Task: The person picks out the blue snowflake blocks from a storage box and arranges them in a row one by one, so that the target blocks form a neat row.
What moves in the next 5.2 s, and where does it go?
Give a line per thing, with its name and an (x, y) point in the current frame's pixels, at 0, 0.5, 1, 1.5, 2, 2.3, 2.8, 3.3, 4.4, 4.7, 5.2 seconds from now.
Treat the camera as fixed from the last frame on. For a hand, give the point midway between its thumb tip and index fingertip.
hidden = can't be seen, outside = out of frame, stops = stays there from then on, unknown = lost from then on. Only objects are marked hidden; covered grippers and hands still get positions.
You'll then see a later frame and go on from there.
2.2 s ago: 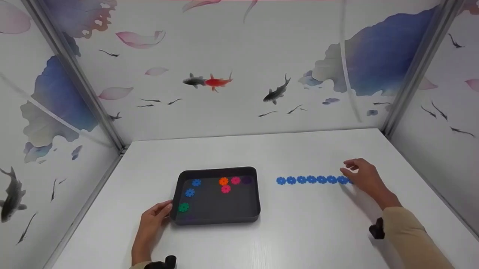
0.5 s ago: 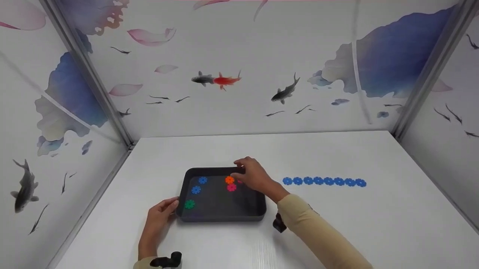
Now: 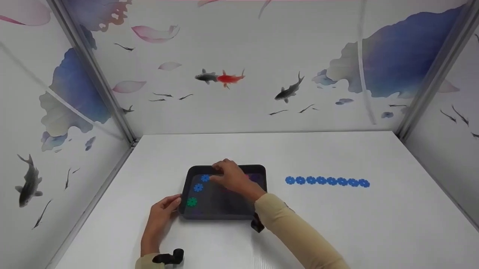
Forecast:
blue snowflake block: (198, 188) (198, 188) (198, 188) (198, 188) (198, 190) (198, 190) (198, 191) (202, 188) (237, 176) (252, 172) (285, 171)
right hand: (216, 173) (204, 180) (204, 184) (203, 187) (202, 190) (203, 191) (205, 193) (208, 192) (241, 179) (256, 174) (288, 173)

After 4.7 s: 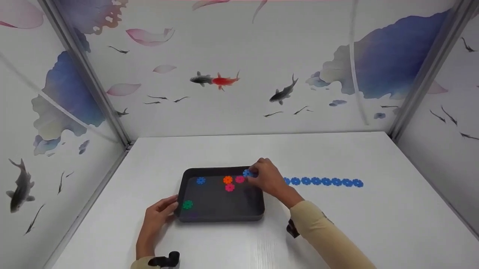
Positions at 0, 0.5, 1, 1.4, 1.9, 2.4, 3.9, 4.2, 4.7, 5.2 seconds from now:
blue snowflake block: (247, 173) (280, 172) (304, 171) (324, 171) (352, 173) (366, 178) (368, 183) stops
right hand: (252, 176) (283, 174) (306, 172) (327, 173) (354, 175) (367, 181) (324, 146) (296, 149) (267, 150) (241, 156)

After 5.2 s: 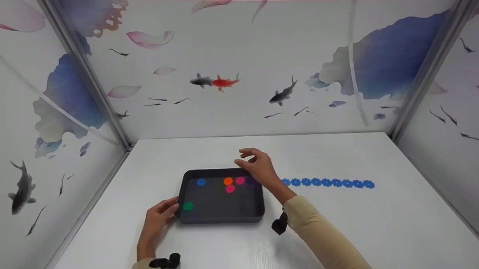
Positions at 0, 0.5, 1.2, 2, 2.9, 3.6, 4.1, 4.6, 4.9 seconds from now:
blue snowflake block: (201, 182) (201, 182) (201, 182) (201, 182) (200, 185) (199, 192) (201, 191) (208, 189) (222, 187)
right hand: (241, 157) (222, 169) (210, 174) (206, 182) (205, 184) (203, 193) (207, 192) (215, 191) (228, 189)

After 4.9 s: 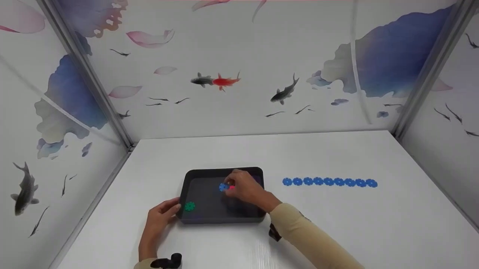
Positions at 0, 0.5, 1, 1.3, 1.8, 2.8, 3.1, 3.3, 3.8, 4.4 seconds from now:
blue snowflake block: (223, 187) (245, 181) (271, 173) (283, 174) (319, 169) (383, 178) (387, 181) (386, 182) stops
right hand: (229, 188) (249, 183) (273, 176) (286, 178) (322, 172) (385, 180) stops

